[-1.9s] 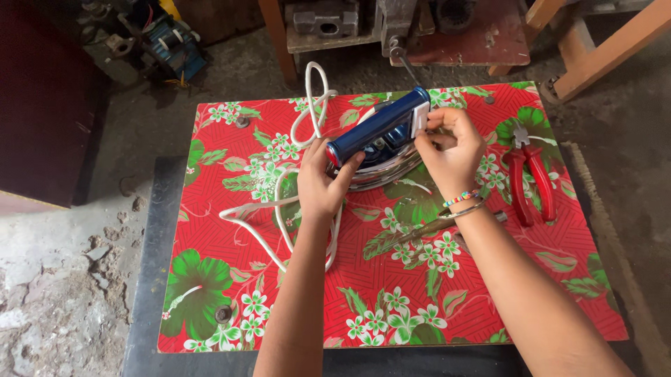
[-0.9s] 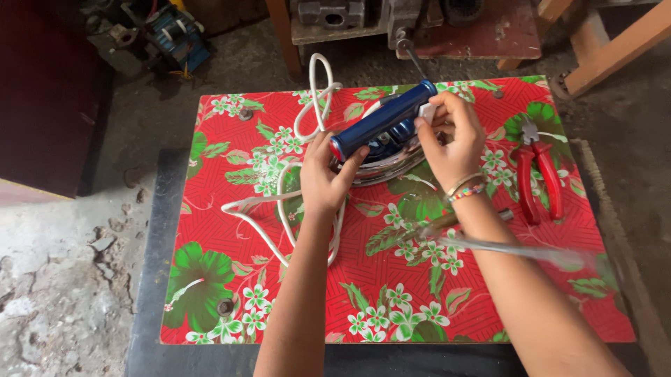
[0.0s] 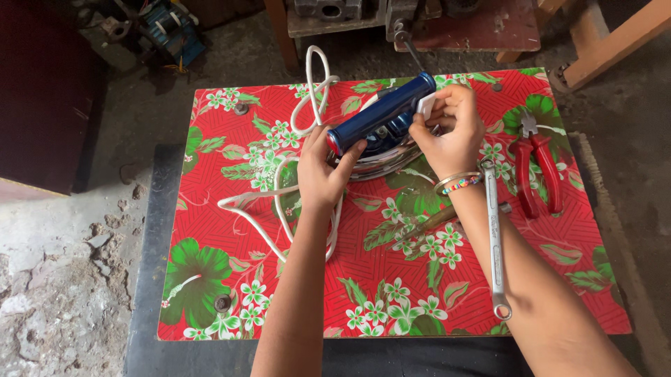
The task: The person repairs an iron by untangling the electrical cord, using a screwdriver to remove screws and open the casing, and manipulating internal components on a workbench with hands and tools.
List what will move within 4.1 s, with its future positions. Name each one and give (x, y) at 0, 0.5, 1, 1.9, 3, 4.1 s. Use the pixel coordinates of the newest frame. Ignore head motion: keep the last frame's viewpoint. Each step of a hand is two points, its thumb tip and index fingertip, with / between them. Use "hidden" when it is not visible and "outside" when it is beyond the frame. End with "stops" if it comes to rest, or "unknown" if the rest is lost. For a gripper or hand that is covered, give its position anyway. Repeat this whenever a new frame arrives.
silver ring wrench: (495, 241) (495, 241) (495, 241) (495, 220) (447, 158) (432, 200)
left hand: (364, 145)/(348, 139) (364, 147)/(344, 144) (363, 149)/(336, 131) (487, 263)/(501, 249) (328, 154)/(309, 134) (336, 164)/(330, 148)
right hand: (418, 115)/(441, 94) (421, 115)/(448, 108) (433, 108)/(440, 118) (482, 99)/(487, 108) (478, 190)/(472, 163) (429, 143)/(437, 98)

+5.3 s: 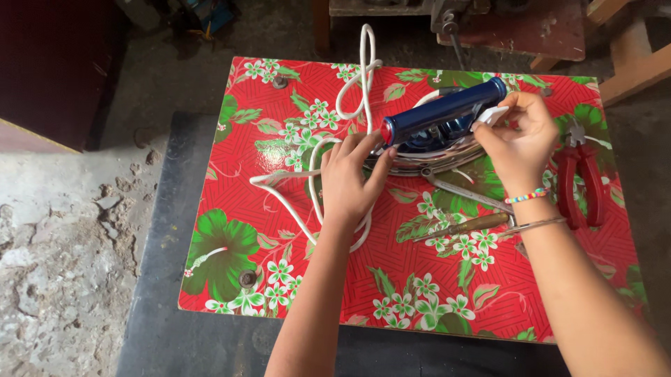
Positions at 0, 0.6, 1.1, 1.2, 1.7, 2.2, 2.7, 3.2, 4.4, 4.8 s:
silver ring wrench: (472, 196) (472, 196) (472, 196) (472, 196) (472, 196) (472, 196) (472, 196) (472, 196) (527, 174) (505, 166)
left hand: (390, 153)/(380, 136) (393, 164)/(385, 149) (392, 164)/(383, 144) (392, 162)/(383, 142) (391, 162)/(382, 136) (390, 162)/(382, 135) (395, 166)/(387, 115) (398, 161)/(387, 123) (396, 157)/(382, 144) (398, 159)/(383, 145)
right hand: (478, 122)/(502, 104) (485, 123)/(504, 104) (484, 125)/(504, 108) (483, 127)/(504, 110) (499, 125)/(508, 106) (499, 118)/(507, 115) (484, 125)/(499, 115) (483, 128)/(489, 118) (520, 175)/(509, 153) (500, 166)/(484, 142)

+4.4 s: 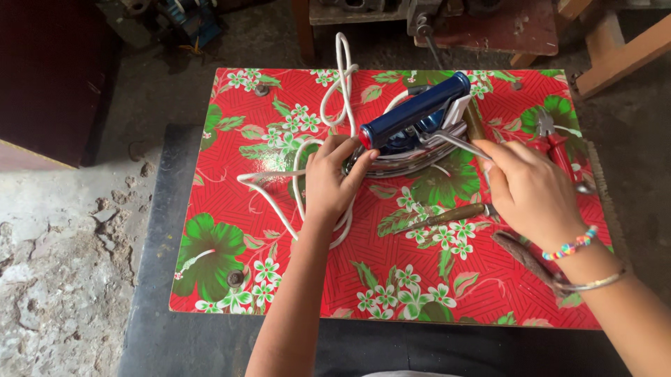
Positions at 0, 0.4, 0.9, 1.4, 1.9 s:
silver ring wrench: (498, 162) (476, 157) (485, 150) (490, 144) (491, 134)
left hand: (374, 155)/(361, 144) (375, 157)/(361, 145) (392, 159)/(353, 104) (426, 106)/(398, 99) (424, 120)/(403, 106)
right hand: (490, 164)/(478, 143) (471, 157)/(454, 135) (476, 150)/(455, 131) (471, 148)/(450, 131) (468, 142)/(464, 133)

